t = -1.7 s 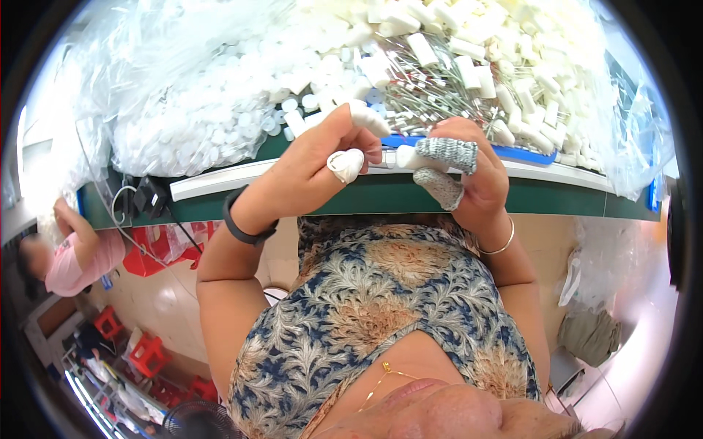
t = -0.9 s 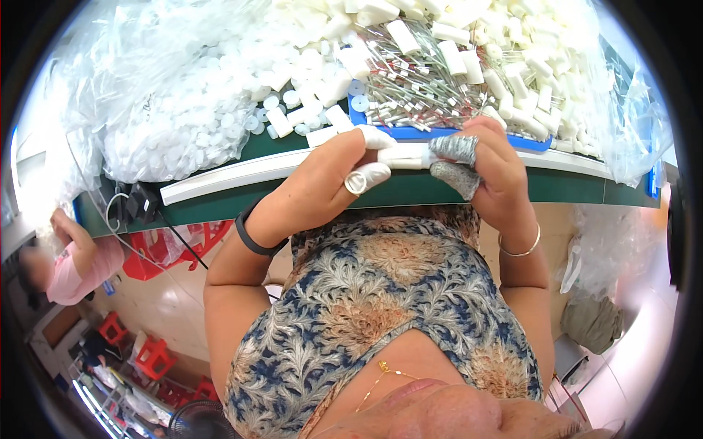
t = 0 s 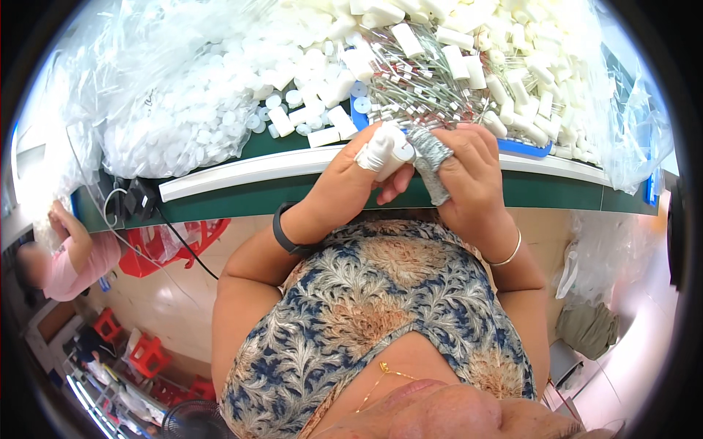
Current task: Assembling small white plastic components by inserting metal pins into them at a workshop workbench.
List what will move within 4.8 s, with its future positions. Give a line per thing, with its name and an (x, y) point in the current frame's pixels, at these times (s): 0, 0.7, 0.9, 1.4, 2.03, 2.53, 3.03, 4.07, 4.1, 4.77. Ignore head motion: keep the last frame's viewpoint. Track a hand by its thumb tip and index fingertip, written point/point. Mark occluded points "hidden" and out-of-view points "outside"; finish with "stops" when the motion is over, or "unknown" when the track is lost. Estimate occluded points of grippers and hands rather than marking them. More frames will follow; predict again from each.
white plastic cylinder: (392, 162) (387, 145) (384, 148) (425, 187) hidden hidden hidden hidden hidden hidden
clear plastic bag of white discs: (181, 108) (181, 108) (181, 108) (181, 108) (181, 108) (181, 108) (200, 118) (232, 120) (232, 126) (226, 115)
left hand: (380, 126)/(412, 147) (392, 123)/(414, 116) (383, 119)/(411, 129) (419, 157)/(456, 178) (188, 139)/(177, 122) (107, 127)/(115, 136) (119, 113)/(122, 114) (133, 91)/(135, 90) (132, 92)/(135, 91) (241, 125)/(218, 104)
right hand: (437, 172)/(433, 154) (420, 172)/(421, 152) (417, 177)/(427, 140) (426, 190)/(433, 148) (559, 116)/(589, 98) (305, 122)/(267, 123) (304, 131)/(286, 133) (363, 135)/(353, 134) (366, 138)/(354, 136) (547, 123)/(543, 98)

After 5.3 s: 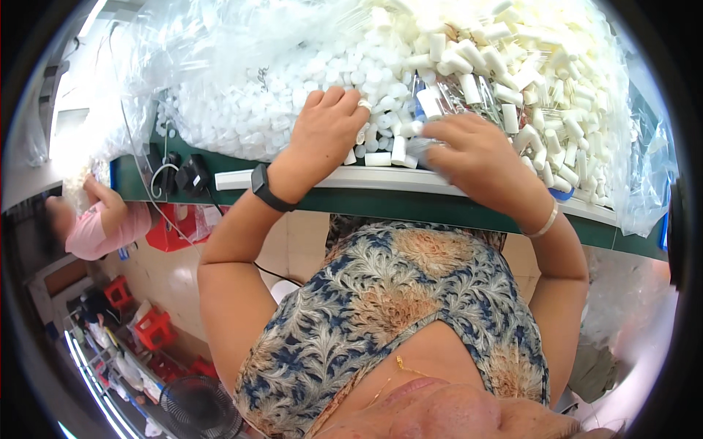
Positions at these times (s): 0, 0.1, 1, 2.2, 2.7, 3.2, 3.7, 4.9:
clear plastic bag of white discs: (258, 99) (261, 94) (268, 98) (284, 120) (274, 121) (280, 123) (262, 118) (252, 117)
left hand: (342, 130)/(352, 120) (345, 123)/(360, 111) (332, 146)/(338, 128) (211, 106)/(186, 108) (185, 102)/(195, 102) (168, 109)/(178, 107) (166, 116)/(174, 114) (343, 183)/(355, 174)
right hand: (443, 161)/(430, 151) (418, 169)/(409, 165) (388, 162)/(377, 159) (339, 77)/(330, 69) (375, 92)/(347, 89) (300, 97)/(291, 84) (400, 135)/(378, 116) (388, 129)/(368, 118)

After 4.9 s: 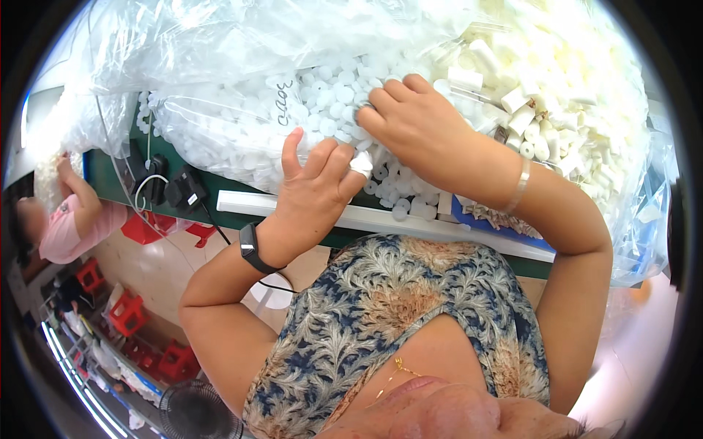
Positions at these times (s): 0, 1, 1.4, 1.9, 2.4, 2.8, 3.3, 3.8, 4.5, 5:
clear plastic bag of white discs: (269, 121) (226, 75) stops
left hand: (343, 181)/(358, 174) (362, 200)/(373, 195) (377, 208)/(397, 201) (348, 192)/(356, 178) (390, 180)/(403, 172) (409, 173)/(428, 166) (410, 172)/(428, 161) (412, 169)/(431, 159) (415, 165)/(431, 153) (409, 166)/(424, 154)
right hand: (396, 133)/(378, 122) (414, 150)/(399, 132) (526, 207)/(538, 205) (496, 227)/(504, 218) (541, 203)/(545, 195) (528, 182)/(533, 178) (583, 188)/(590, 188) (564, 212)/(573, 204) (636, 204)/(646, 208) (531, 224)/(531, 215)

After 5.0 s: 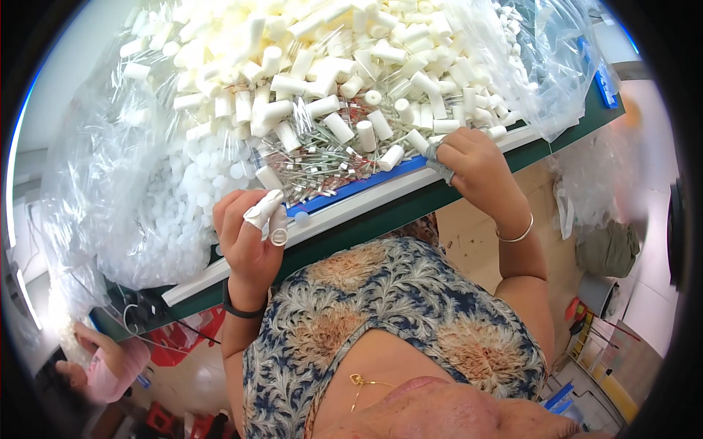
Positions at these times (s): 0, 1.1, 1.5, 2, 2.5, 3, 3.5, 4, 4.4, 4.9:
metal pin with white tip: hidden hidden hidden (278, 168) (337, 231) (347, 193) (344, 184) (333, 197) (314, 180) (301, 172)
metal pin with white tip: hidden hidden hidden hidden hidden (309, 196) (311, 191) (323, 199) (306, 180) (293, 172)
left hand: (281, 210)/(276, 195) (286, 206)/(286, 186) (295, 194)/(294, 179) (267, 198)/(254, 187) (306, 221)/(298, 191) (289, 212)/(284, 201) (281, 206)/(277, 194) (315, 212)/(311, 198) (300, 193)/(296, 181) (286, 184)/(282, 174)
right hand: (455, 167)/(444, 159) (424, 135)/(420, 120) (414, 133)/(417, 116) (365, 179)/(361, 160) (336, 234)/(332, 221) (352, 212)/(356, 199) (353, 194)/(362, 181) (344, 217)/(339, 200) (325, 190)/(337, 182) (312, 182)/(326, 176)

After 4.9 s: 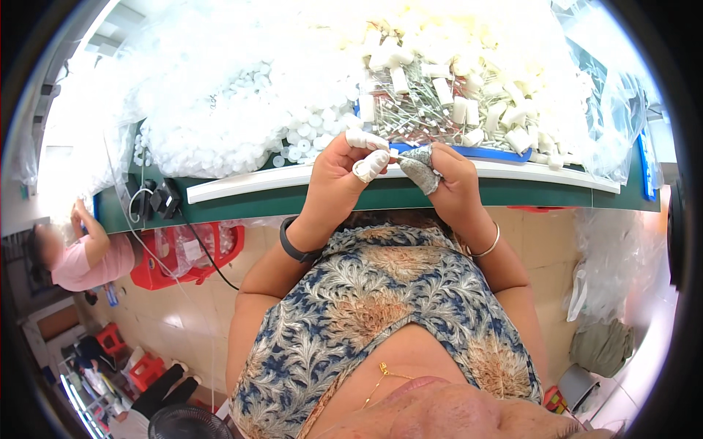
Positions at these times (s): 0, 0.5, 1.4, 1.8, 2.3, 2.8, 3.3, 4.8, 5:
metal pin with white tip: (399, 156) (405, 155) (417, 153) (418, 159) (417, 167) (411, 160) (425, 172) (434, 106) (420, 119)
small translucent plastic disc: hidden hidden hidden (402, 145) (415, 163) (412, 157) (439, 175) (450, 119) (439, 132)
left hand: (384, 158)/(383, 147) (349, 141)/(348, 122) (375, 132)/(391, 120) (386, 147)/(399, 127) (409, 171)/(414, 156) (405, 164)/(403, 148) (375, 127)/(377, 110) (395, 127)/(400, 107) (396, 130)/(406, 109)
right hand: (405, 170)/(419, 170) (430, 152)/(428, 140) (435, 161)/(429, 150) (436, 167)/(433, 160) (440, 181)/(450, 181) (422, 183)/(430, 170) (435, 195)/(444, 172) (438, 133)/(442, 109) (431, 145)/(440, 115)

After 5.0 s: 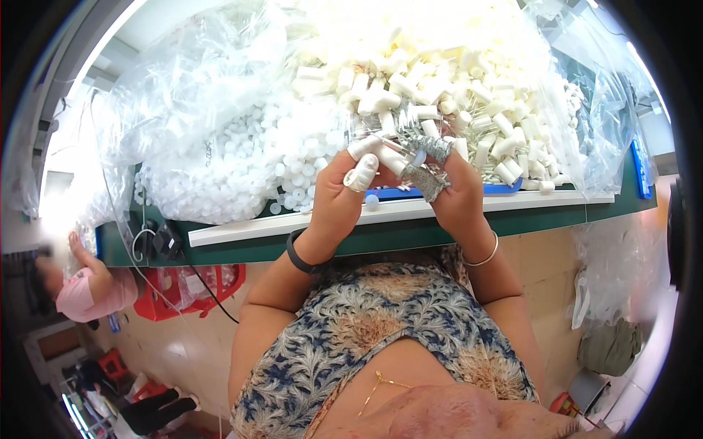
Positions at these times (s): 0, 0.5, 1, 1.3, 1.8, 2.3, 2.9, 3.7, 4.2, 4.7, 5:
metal pin with white tip: (400, 149) (398, 170) hidden hidden hidden hidden hidden hidden hidden hidden hidden
small translucent plastic disc: (418, 159) (422, 175) (418, 170) hidden hidden hidden (418, 190) (411, 177) (404, 174) (419, 161) hidden
white plastic cylinder: (392, 159) (379, 152) (397, 166) (406, 176) (422, 157) (408, 177) (404, 190) (402, 191) (397, 187) (414, 179) (426, 199)
left hand: (377, 162)/(386, 141) (370, 163)/(367, 131) (389, 174)/(383, 143) (396, 178)/(389, 164) (312, 120)/(305, 107) (382, 190)/(390, 165) (404, 199)/(399, 186) (395, 159)/(415, 183) (391, 155)/(404, 178) (374, 133)/(438, 172) (422, 169)/(445, 190)
right hand: (412, 173)/(419, 143) (417, 193)/(417, 182) (412, 184)/(408, 177) (403, 192)/(415, 167) (414, 173)/(425, 144) (405, 192)/(411, 170) (426, 196)/(448, 193) (435, 204)/(436, 194) (429, 207)/(427, 195) (416, 214)/(434, 171) (425, 213)/(437, 174)

